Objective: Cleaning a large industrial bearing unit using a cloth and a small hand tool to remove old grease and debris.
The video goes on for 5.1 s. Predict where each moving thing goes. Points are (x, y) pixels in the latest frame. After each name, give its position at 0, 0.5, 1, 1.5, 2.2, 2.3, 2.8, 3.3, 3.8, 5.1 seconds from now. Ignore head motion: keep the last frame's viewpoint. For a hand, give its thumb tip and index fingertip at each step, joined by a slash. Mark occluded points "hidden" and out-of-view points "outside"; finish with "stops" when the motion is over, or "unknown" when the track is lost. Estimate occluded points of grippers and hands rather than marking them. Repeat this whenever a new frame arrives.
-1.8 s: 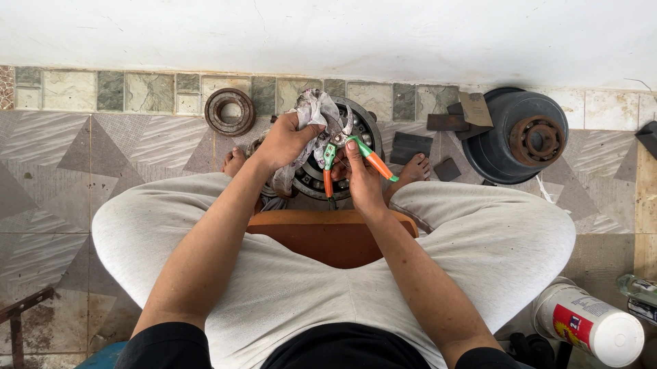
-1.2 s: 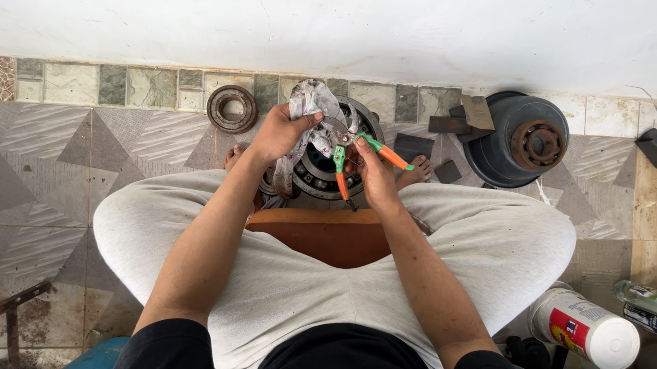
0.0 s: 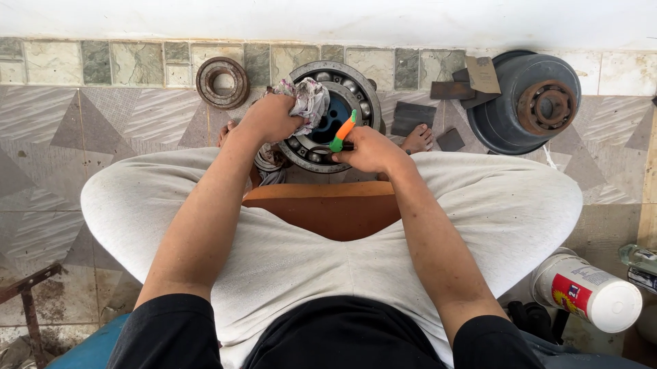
stained white cloth with purple print: (307, 103) (312, 99) (294, 116) (262, 114) (310, 135) (309, 135) (347, 153) (340, 122) (321, 116) (342, 150)
green and orange pruning shears: (342, 138) (358, 118) (373, 121) (377, 114) (421, 101) stops
left hand: (302, 120)/(289, 120) (320, 111)/(298, 128) (283, 122)/(270, 130) (248, 116)/(250, 119) (302, 127)/(311, 133) (295, 123)/(305, 126) (348, 155)/(342, 169) (336, 120)/(342, 134) (312, 105)/(317, 117) (353, 146)/(356, 155)
right hand: (333, 152)/(330, 149) (340, 119)/(340, 120) (365, 111)/(358, 89) (368, 122)/(361, 91) (352, 153)/(354, 151) (357, 146)/(359, 147) (368, 123)/(362, 106) (358, 121)/(386, 81) (351, 125)/(350, 128) (362, 127)/(353, 128)

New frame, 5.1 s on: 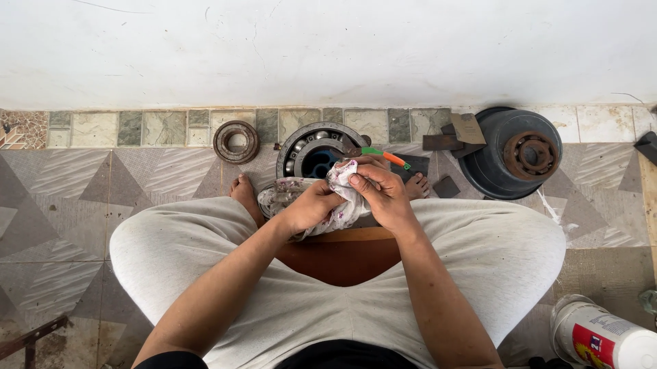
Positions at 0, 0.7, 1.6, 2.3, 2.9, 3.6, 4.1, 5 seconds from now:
stained white cloth with purple print: (337, 197) (340, 204) (372, 206) (374, 211) (381, 212) (381, 212) (379, 213) (351, 198)
left hand: (348, 194)/(351, 202) (316, 195)/(319, 182) (302, 170)/(304, 162) (301, 173)/(304, 162) (301, 177)/(304, 167) (297, 176)/(301, 166) (298, 176)/(302, 165) (322, 185)/(327, 174)
right hand: (351, 177)/(344, 177) (377, 174)/(365, 167) (329, 211)/(324, 203) (331, 223)/(329, 206) (337, 228)/(329, 210) (338, 223)/(333, 210) (337, 221)/(334, 216) (353, 197)/(349, 167)

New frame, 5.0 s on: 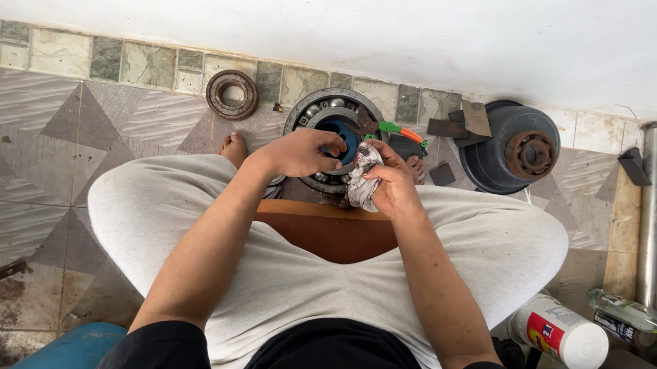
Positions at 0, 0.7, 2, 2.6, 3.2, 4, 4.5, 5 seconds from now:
stained white cloth with purple print: (362, 177) (351, 171) (352, 187) (337, 206) (328, 195) (317, 186) (340, 195) (326, 195)
left hand: (340, 161)/(344, 149) (347, 136)/(346, 138) (329, 150)/(327, 145) (317, 144)/(316, 139) (317, 146)/(315, 140) (317, 143)/(316, 137) stops
right hand: (365, 177)/(366, 144) (357, 156)/(361, 144) (361, 175)/(358, 156) (346, 203)/(339, 186) (322, 214)/(330, 186) (312, 214)/(314, 184) (356, 181)/(350, 156) (335, 196)/(327, 184)

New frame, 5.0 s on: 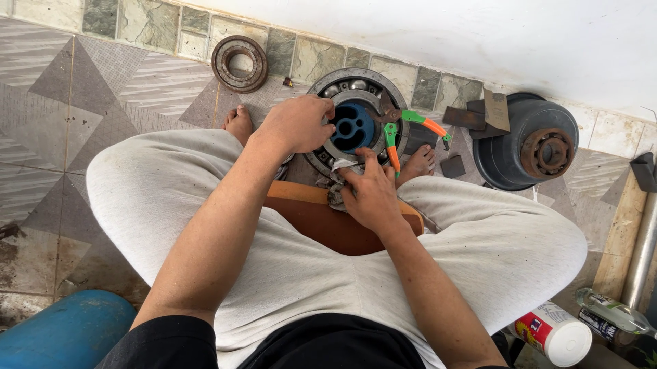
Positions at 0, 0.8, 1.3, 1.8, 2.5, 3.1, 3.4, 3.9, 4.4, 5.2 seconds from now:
stained white cloth with purple print: (339, 184) (341, 191) (344, 188) (342, 189) (340, 191) (340, 191) (349, 189) (361, 184) (359, 179) (379, 199)
left hand: (331, 127)/(330, 118) (332, 127)/(330, 120) (328, 131)/(327, 122) (329, 132)/(328, 124) (327, 134)/(324, 124) (332, 130)/(331, 123) (329, 132)/(328, 121) (364, 149)/(366, 143) (357, 139)/(348, 142) (340, 129)/(337, 128)
right hand: (348, 186)/(341, 173) (354, 192)/(351, 173) (355, 189)/(354, 176) (356, 191)/(352, 175) (351, 185)/(354, 177) (350, 189)/(345, 177) (358, 167)/(344, 164) (366, 154)/(355, 152) (370, 171)/(375, 172) (374, 184)/(373, 169)

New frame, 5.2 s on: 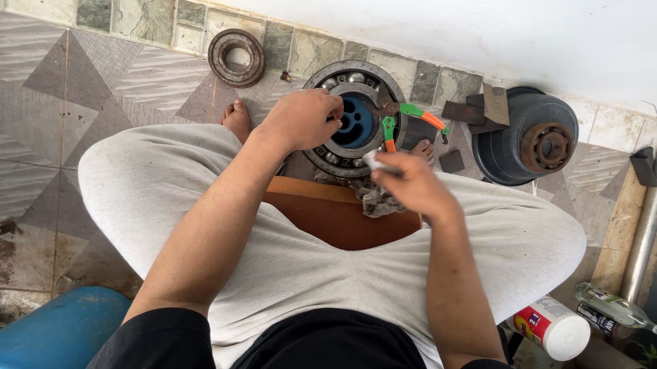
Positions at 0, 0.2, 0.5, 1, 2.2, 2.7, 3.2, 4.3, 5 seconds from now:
stained white cloth with purple print: (378, 193) (353, 172) (348, 166) (348, 166) (341, 165) (339, 177) (357, 181) (411, 170) (392, 184)
left hand: (338, 121)/(336, 121) (337, 121)/(336, 120) (337, 123)/(338, 121) (335, 125)/(335, 122) (337, 125)/(338, 119) (337, 126)/(339, 119) (350, 145)/(347, 146) (338, 109)/(335, 102) (337, 115)/(338, 108)
right hand: (373, 177)/(372, 162) (354, 199)/(351, 168) (349, 192)/(349, 167) (353, 185)/(349, 173) (332, 201)/(339, 172) (338, 168)/(331, 165) (360, 153)/(350, 155) (413, 143)/(419, 131) (352, 187)/(349, 167)

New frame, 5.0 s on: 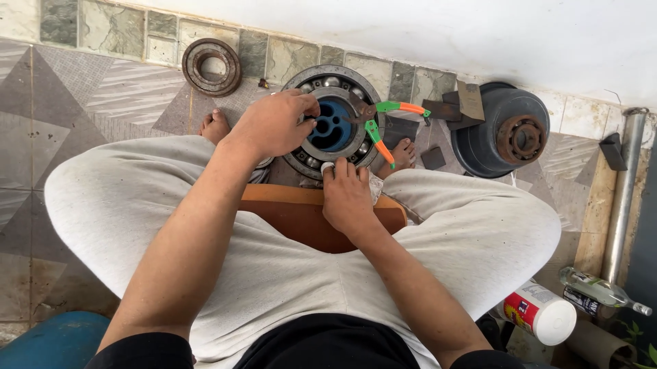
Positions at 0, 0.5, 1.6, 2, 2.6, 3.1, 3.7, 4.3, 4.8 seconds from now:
stained white cloth with purple print: (374, 186) (374, 187) (328, 173) (329, 168) (328, 168) (336, 167) (329, 170) stops

